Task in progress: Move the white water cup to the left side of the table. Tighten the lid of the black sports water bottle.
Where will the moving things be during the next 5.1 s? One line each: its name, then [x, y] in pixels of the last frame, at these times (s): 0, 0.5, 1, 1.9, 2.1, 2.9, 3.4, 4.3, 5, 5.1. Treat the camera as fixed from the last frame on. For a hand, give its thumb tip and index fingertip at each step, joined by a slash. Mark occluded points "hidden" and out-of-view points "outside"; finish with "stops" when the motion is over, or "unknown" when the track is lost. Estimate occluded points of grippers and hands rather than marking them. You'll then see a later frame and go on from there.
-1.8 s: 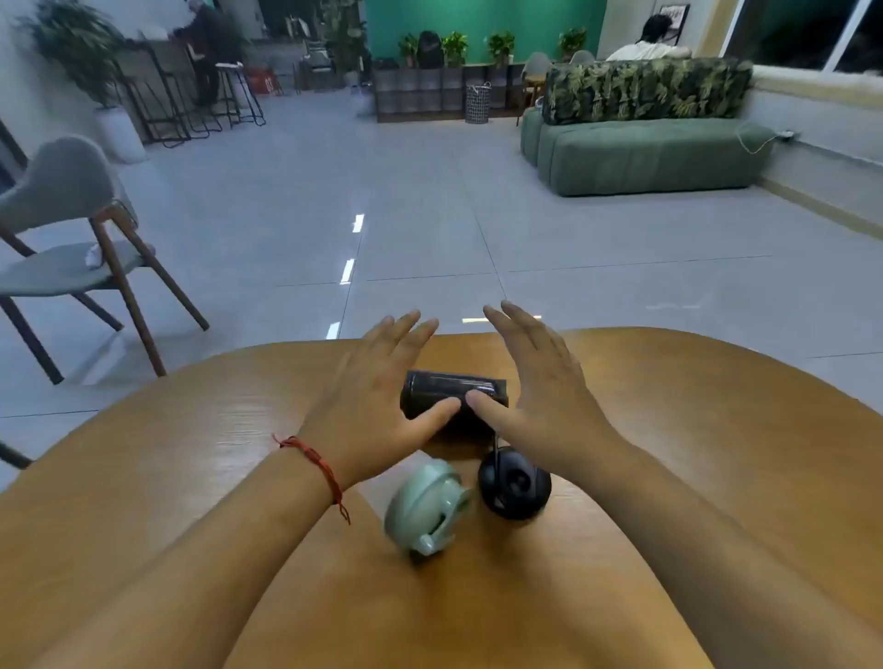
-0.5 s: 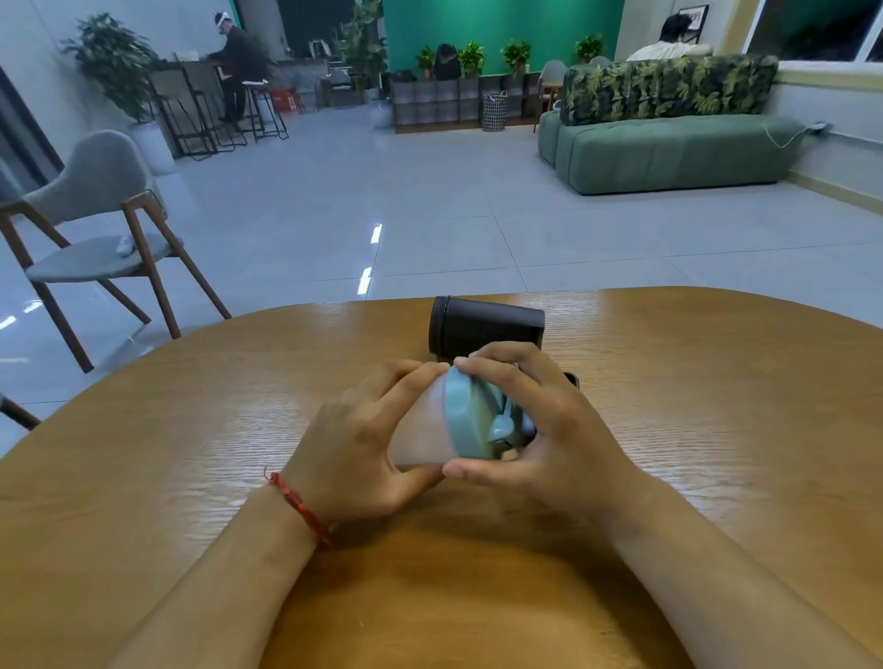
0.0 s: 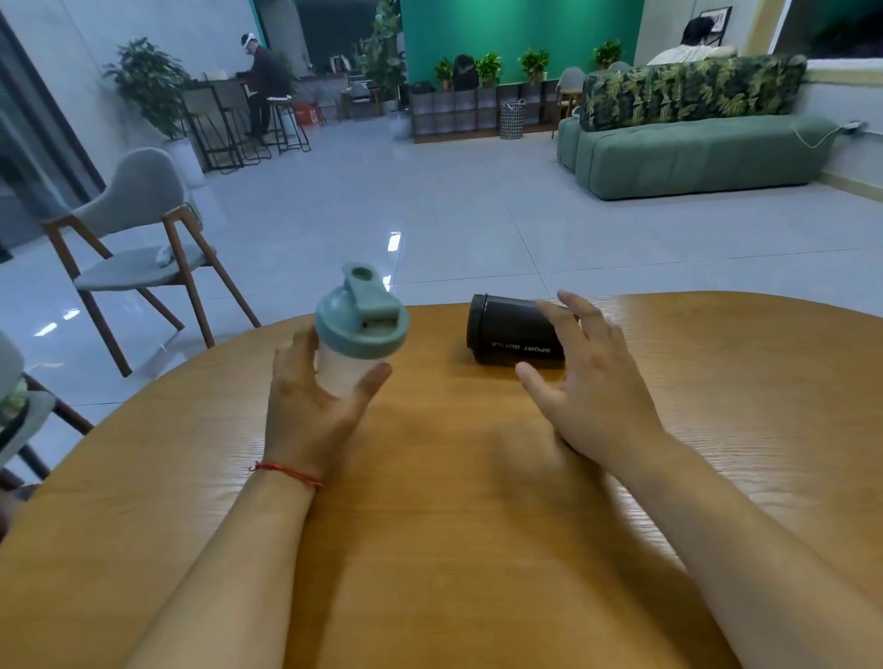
white translucent cup with green lid: [355, 342] [277, 347] [266, 333] [247, 316] stops
black sports bottle: [520, 332] [500, 316] [398, 341] [405, 352] [445, 362] [436, 342] [484, 387] [499, 389] stops
black bottle lid with carry loop: [587, 416] [587, 416] [587, 416] [587, 416] [587, 416] [586, 408] [604, 356] [593, 367] stops
left hand: [384, 371]/[337, 328] [304, 343]/[255, 336] [296, 355]/[236, 328] [307, 369]/[246, 350] [391, 357]/[380, 335] [446, 372]/[411, 349] [450, 384]/[452, 377] [500, 443]/[462, 351] [444, 359]/[461, 378] [454, 375]/[462, 373]
right hand: [520, 364]/[538, 302] [500, 345]/[506, 282] [374, 371]/[414, 314] [382, 377]/[424, 322] [424, 383]/[463, 332] [544, 419]/[573, 363] [601, 344]/[603, 305] [580, 351]/[580, 316] [572, 358]/[577, 315] [574, 356]/[577, 315]

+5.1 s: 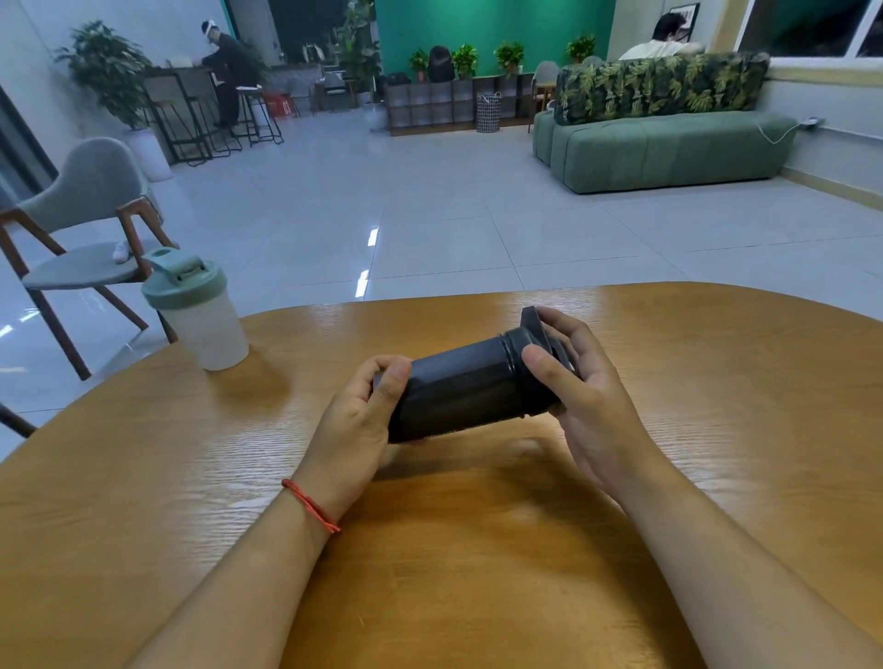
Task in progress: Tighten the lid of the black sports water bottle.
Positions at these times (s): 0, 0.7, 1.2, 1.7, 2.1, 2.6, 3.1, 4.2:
black sports bottle: [455, 389] [460, 391] [454, 387] [451, 389] [425, 411] [433, 404] [431, 404] [463, 383]
black bottle lid with carry loop: [542, 364] [549, 362] [544, 364] [531, 372] [520, 386] [527, 383] [525, 384] [555, 369]
left hand: [408, 370]/[420, 368] [421, 378]/[417, 343] [417, 383]/[419, 357] [399, 360]/[416, 362] [369, 349]/[401, 393] [396, 359]/[417, 385] [406, 360]/[422, 389] [412, 382]/[415, 350]
right hand: [530, 348]/[536, 306] [538, 346]/[542, 306] [535, 345]/[539, 300] [531, 353]/[522, 311] [487, 431]/[498, 350] [493, 417]/[501, 355] [489, 411]/[499, 362] [532, 353]/[519, 349]

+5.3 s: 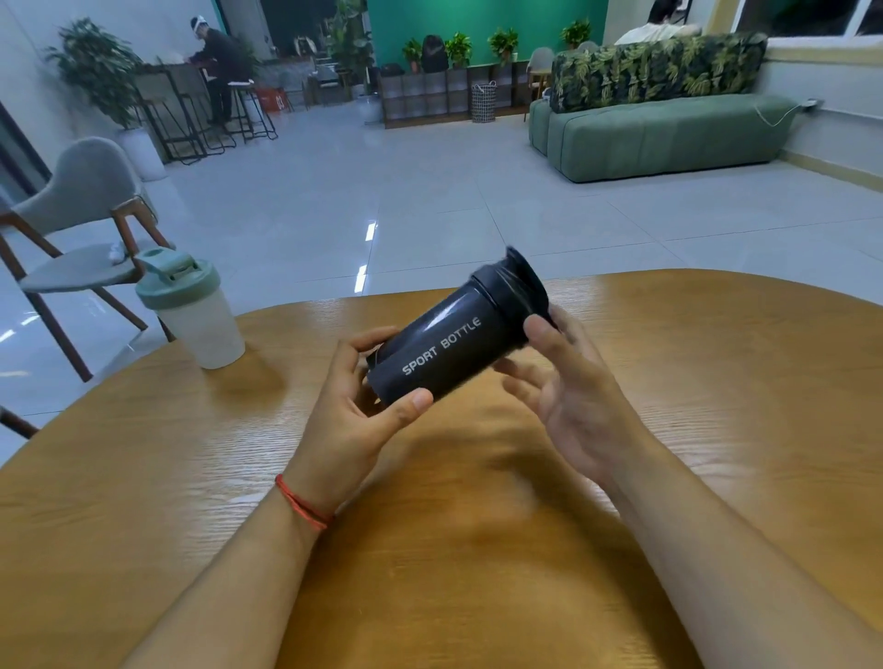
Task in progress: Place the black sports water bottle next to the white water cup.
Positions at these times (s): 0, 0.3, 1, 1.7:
black sports bottle: [439, 346] [439, 345] [275, 308] [260, 306]
black bottle lid with carry loop: [515, 291] [501, 286] [261, 251] [246, 256]
left hand: [429, 401]/[396, 333] [434, 407]/[394, 347] [220, 361]/[201, 348] [190, 351]/[230, 379]
right hand: [522, 330]/[521, 311] [439, 351]/[451, 322] [247, 328]/[289, 278] [236, 338]/[280, 283]

